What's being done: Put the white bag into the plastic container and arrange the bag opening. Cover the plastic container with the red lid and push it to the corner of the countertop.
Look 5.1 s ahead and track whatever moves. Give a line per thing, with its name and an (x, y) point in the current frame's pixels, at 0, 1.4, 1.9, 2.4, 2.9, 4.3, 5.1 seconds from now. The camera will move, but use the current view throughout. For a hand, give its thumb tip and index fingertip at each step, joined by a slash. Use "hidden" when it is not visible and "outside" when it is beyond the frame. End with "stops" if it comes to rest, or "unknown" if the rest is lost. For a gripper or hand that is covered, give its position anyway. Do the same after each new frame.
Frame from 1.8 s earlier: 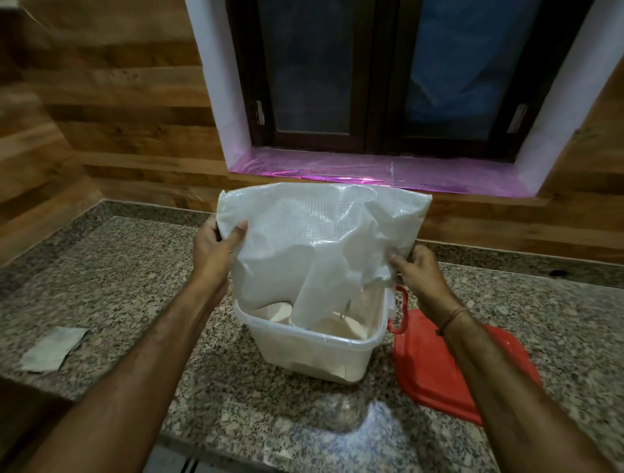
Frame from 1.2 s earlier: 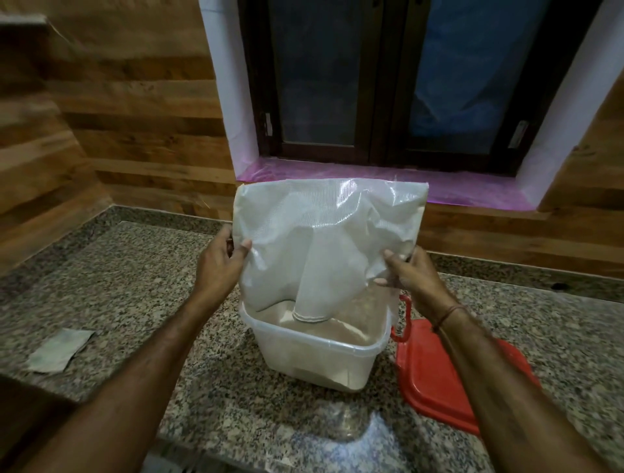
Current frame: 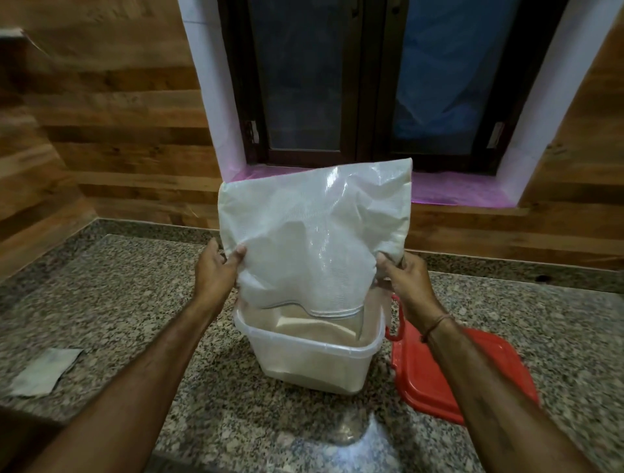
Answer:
white plastic bag: (314, 237) (153, 296) (169, 329) stops
red plastic lid: (458, 371) (458, 371) (458, 371) (458, 371) (458, 371) (460, 346) (319, 278)
left hand: (245, 246)/(237, 244) (96, 313)/(89, 313) (117, 357)/(103, 352) (160, 293)/(138, 278) (339, 272)/(317, 239) (414, 298)/(383, 262) (271, 255)/(259, 250)
right hand: (376, 258)/(372, 254) (207, 286)/(211, 289) (232, 335)/(237, 334) (187, 290)/(200, 273) (378, 270)/(391, 255) (508, 353)/(517, 347) (369, 269)/(378, 265)

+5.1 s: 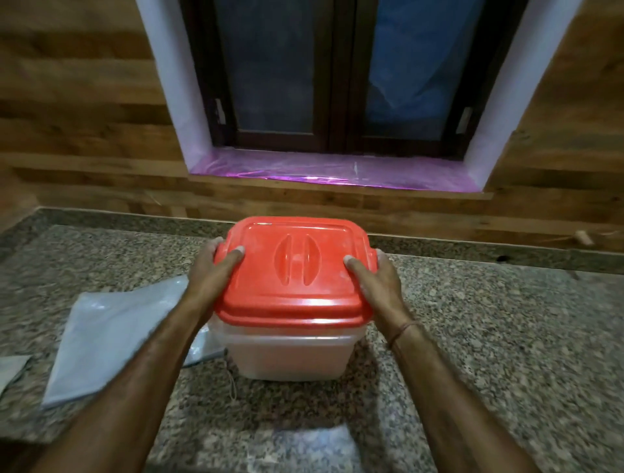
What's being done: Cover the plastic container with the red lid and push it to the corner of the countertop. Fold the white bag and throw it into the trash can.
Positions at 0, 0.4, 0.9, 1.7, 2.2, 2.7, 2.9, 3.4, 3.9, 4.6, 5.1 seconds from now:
white plastic bag: (122, 334) (122, 334) (122, 334) (122, 334) (122, 334) (122, 334) (122, 334) (122, 334) (122, 334) (179, 330) (249, 357)
translucent plastic container: (291, 346) (291, 346) (286, 359) (293, 375) (296, 375) (334, 286) (335, 273) (334, 271) (339, 264) stops
red plastic lid: (296, 267) (298, 281) (299, 288) (309, 303) (308, 301) (337, 226) (341, 217) (340, 215) stops
left hand: (245, 246)/(231, 240) (242, 261)/(230, 248) (245, 267)/(225, 254) (249, 277)/(229, 274) (257, 272)/(240, 286) (302, 205)/(288, 221) (308, 196)/(297, 209) (308, 196)/(293, 206) (194, 303)/(173, 295) (144, 381)/(136, 366) (198, 356)/(189, 357)
right hand: (347, 257)/(356, 252) (340, 266)/(349, 267) (340, 274)/(351, 273) (359, 295)/(381, 295) (356, 300)/(358, 303) (378, 219)/(379, 228) (378, 211)/(378, 222) (377, 205)/(377, 221) (277, 308)/(289, 317) (226, 338)/(226, 342) (302, 364)/(301, 364)

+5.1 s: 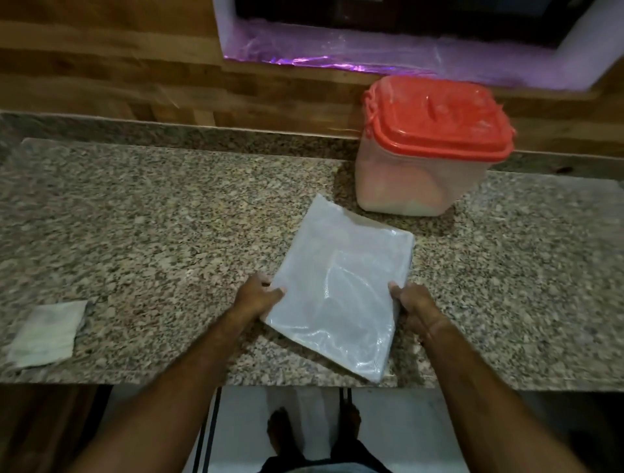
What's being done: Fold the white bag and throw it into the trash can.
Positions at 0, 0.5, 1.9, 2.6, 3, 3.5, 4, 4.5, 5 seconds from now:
white plastic bag: (341, 285) (355, 295) (330, 285) (324, 295) (332, 293) (340, 290) (326, 195) (313, 279) (309, 293)
left hand: (283, 287)/(270, 288) (311, 272)/(302, 280) (298, 314)/(271, 314) (330, 324)/(300, 264) (331, 295)/(302, 253) (313, 275)/(309, 278) (295, 195)/(293, 218) (303, 288)/(293, 250) (301, 298)/(271, 261)
right hand: (390, 287)/(389, 287) (411, 273)/(408, 281) (393, 282)/(415, 295) (341, 309)/(337, 250) (343, 289)/(356, 237) (367, 290)/(371, 290) (370, 200)/(355, 211) (329, 283)/(338, 252) (331, 293)/(344, 262)

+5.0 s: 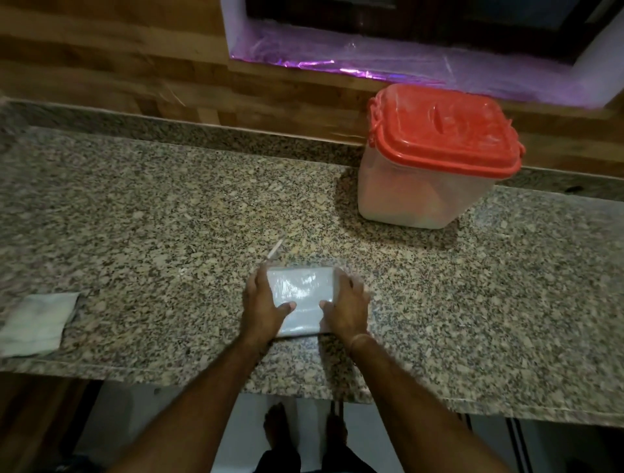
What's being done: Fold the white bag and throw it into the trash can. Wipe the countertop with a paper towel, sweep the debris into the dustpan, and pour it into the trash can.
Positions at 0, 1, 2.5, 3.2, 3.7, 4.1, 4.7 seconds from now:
white plastic bag: (302, 300) outside outside outside stops
white paper towel: (37, 324) (37, 324) (37, 324) (37, 324) (37, 324) (37, 324) (57, 310)
blue dustpan: outside outside (131, 437) (143, 456) (148, 436) (162, 399) (182, 407)
left hand: (293, 305)/(265, 265) outside outside outside outside outside (62, 328)/(50, 301)
right hand: (324, 302)/(339, 271) outside outside outside outside outside (118, 456)/(145, 469)

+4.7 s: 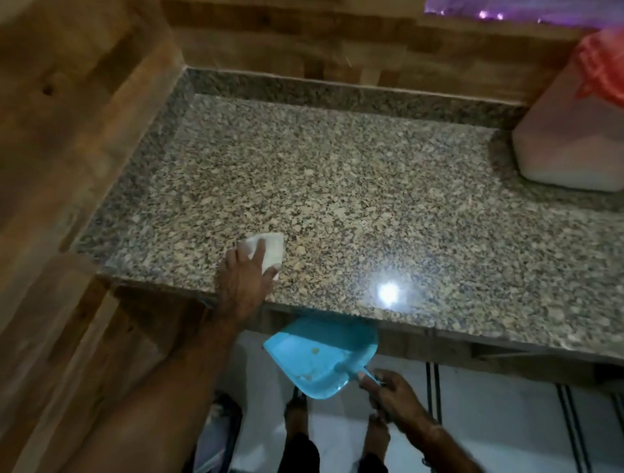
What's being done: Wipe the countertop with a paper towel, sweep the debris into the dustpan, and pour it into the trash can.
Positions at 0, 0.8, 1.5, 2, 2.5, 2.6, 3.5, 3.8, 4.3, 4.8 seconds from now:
white paper towel: (267, 251) (380, 251) (422, 268) (395, 248) (461, 257) (424, 214) (501, 231) (491, 204) (590, 278) (599, 273)
blue dustpan: (324, 354) (409, 389) (470, 397) (468, 371) (462, 358) (468, 360) (516, 368) (543, 372) (583, 378) (592, 377)
left hand: (274, 266)/(258, 243) (380, 258)/(376, 253) (428, 282)/(422, 264) (401, 253)/(396, 252) (470, 248)/(457, 250) (427, 218)/(418, 213) (502, 244)/(509, 230) (487, 217)/(488, 205) (571, 277)/(592, 264) (584, 271)/(593, 261)
right hand: (355, 373)/(364, 389) (431, 433)/(430, 454) (489, 436)/(480, 452) (482, 412)/(475, 420) (465, 401)/(459, 409) (468, 401)/(461, 408) (511, 409)/(499, 412) (539, 412)/(527, 424) (587, 419)/(574, 431) (600, 412)/(590, 427)

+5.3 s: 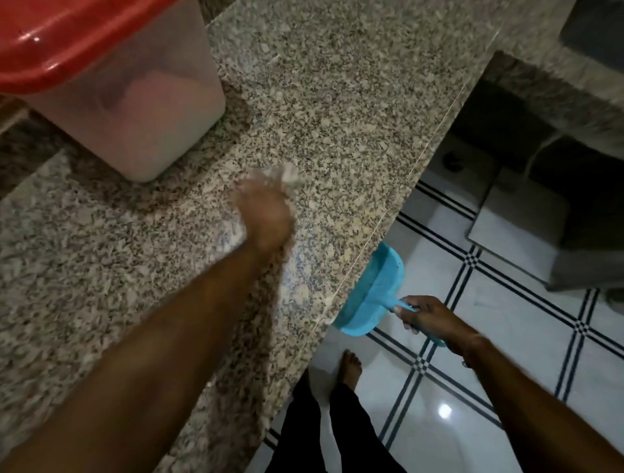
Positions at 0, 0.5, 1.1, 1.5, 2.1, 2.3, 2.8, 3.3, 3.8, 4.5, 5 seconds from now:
white paper towel: (286, 177) (315, 137) (302, 263) (297, 262) (242, 311) (248, 306) (255, 315) (167, 455) (323, 269) (326, 275) (343, 263)
blue dustpan: (371, 291) (381, 287) (384, 299) (375, 309) (353, 340) (351, 350) (352, 346) (359, 329) (390, 309) stops
left hand: (273, 185)/(268, 176) (314, 148)/(305, 133) (289, 268)/(299, 250) (293, 265)/(298, 253) (235, 327)/(227, 305) (245, 309)/(240, 290) (260, 337)/(239, 311) outside (322, 281)/(309, 280) (317, 279)/(313, 290) (340, 274)/(337, 271)
right hand: (393, 307)/(395, 318) (408, 309)/(407, 320) (429, 325)/(427, 332) (422, 330)/(421, 339) (398, 352)/(398, 361) (402, 361)/(402, 369) (397, 357)/(400, 369) (405, 331)/(409, 339) (434, 311)/(438, 316) (441, 308)/(440, 315) (427, 308)/(431, 315)

